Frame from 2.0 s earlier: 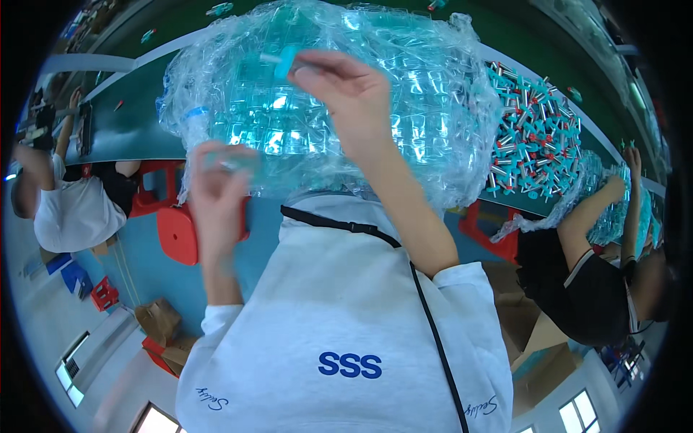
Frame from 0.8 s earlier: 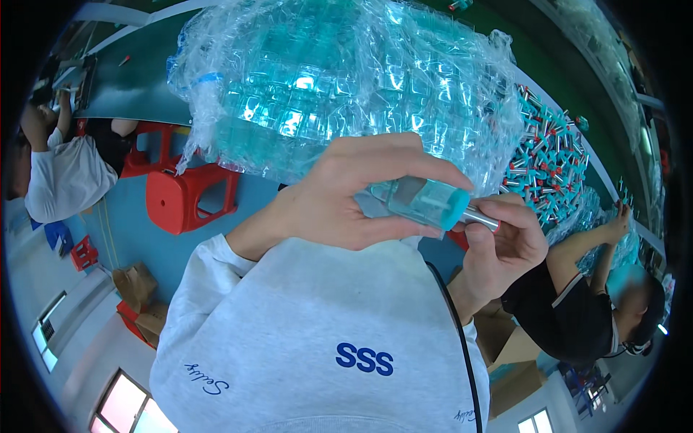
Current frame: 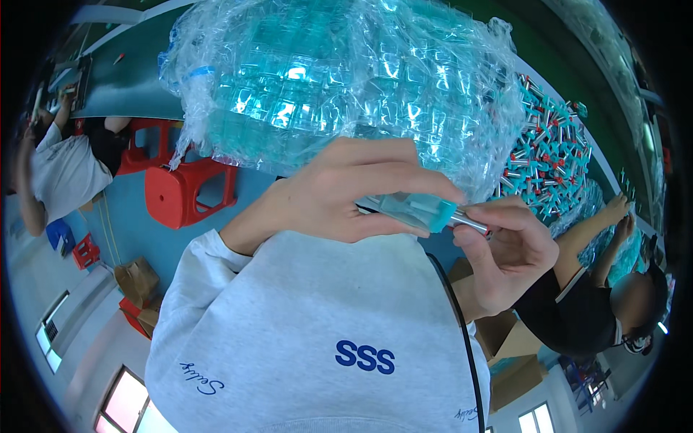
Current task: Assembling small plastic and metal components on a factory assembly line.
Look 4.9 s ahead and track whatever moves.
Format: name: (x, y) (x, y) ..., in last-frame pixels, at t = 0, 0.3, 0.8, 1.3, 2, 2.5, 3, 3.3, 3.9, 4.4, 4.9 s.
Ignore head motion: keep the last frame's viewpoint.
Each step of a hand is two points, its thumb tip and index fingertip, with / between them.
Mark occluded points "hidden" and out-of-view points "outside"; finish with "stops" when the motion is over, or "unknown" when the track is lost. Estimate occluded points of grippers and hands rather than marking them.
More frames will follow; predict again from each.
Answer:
clear teal plastic housing: (405, 209) (399, 206) (414, 210) (416, 210) (410, 211) (416, 208) (433, 215) (430, 214) (425, 212) (438, 218) (475, 193)
teal insert with red-tipped metal tube: (452, 216) (442, 212) (456, 225) (452, 222) (442, 217) (442, 212) (446, 230) (443, 227) (437, 224) (449, 206) (481, 178)
left hand: (419, 240)/(448, 194) (417, 236)/(445, 189) (425, 247)/(453, 187) (430, 248)/(456, 189) (429, 247)/(457, 185) (431, 240)/(457, 181) (417, 222)/(446, 197) (419, 218)/(439, 193) (411, 206)/(439, 193) (418, 236)/(426, 195) (460, 175)/(459, 166)
right hand: (454, 229)/(475, 212) (442, 227)/(463, 211) (470, 238)/(492, 223) (460, 238)/(485, 221) (451, 236)/(475, 215) (460, 230)/(479, 214) (443, 242)/(468, 212) (430, 234)/(452, 212) (435, 223)/(448, 203) (410, 243)/(479, 155) (434, 207)/(495, 142)

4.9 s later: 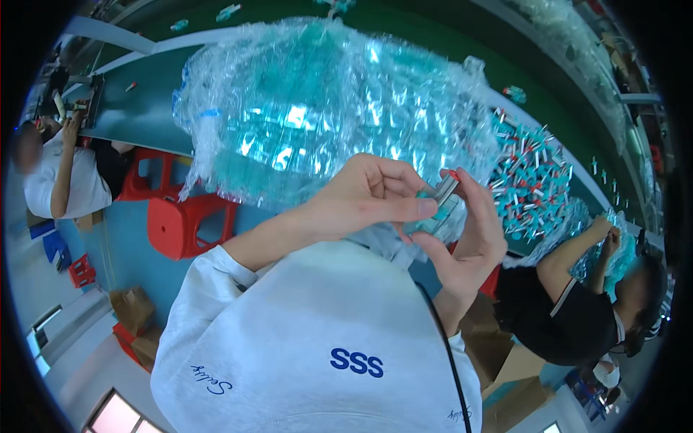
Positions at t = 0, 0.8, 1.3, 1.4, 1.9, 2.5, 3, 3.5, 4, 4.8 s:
clear teal plastic housing: (435, 214) (365, 54) (334, 6) stops
teal insert with red-tipped metal tube: (440, 201) (371, 50) (340, 5) stops
clear teal plastic housing: hidden hidden hidden hidden hidden hidden hidden (197, 145) (300, 195) (362, 153)
teal insert with red-tipped metal tube: hidden hidden hidden hidden hidden (585, 160) (585, 160) (585, 160) (571, 142) (555, 83)
left hand: (428, 203)/(429, 196) (403, 23)/(399, 7) (294, 144)/(294, 100) (272, 141)/(272, 102) (275, 170)/(298, 141) (267, 170)/(295, 149) (226, 152)/(250, 129) (186, 157)/(188, 126) (290, 158)/(310, 197) (376, 175)/(376, 138)
right hand: (409, 233)/(456, 171) (433, 212)/(476, 173) (388, 197)/(387, 162) (389, 197)/(387, 162) (387, 197)/(388, 163) (383, 199)/(385, 164) (383, 198)/(380, 165) (531, 246)/(523, 192) (576, 153)/(588, 148) (559, 104)/(565, 101)

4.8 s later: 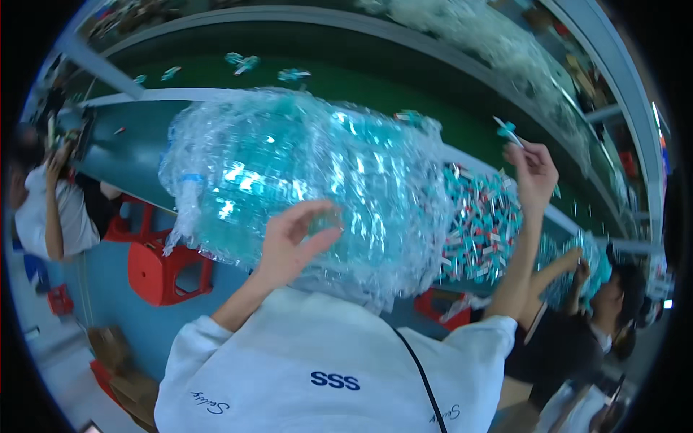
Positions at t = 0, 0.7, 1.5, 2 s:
clear teal plastic housing: (323, 222) (355, 284) (351, 282) (348, 287)
teal insert with red-tipped metal tube: (509, 133) (392, 298) (371, 289) (369, 292)
left hand: (335, 241)/(335, 208) (362, 312)/(379, 268) (359, 306)/(375, 269) (367, 314)/(381, 273)
right hand: (513, 153)/(520, 148) (404, 308)/(417, 291) (389, 294)/(397, 281) (382, 299)/(395, 286)

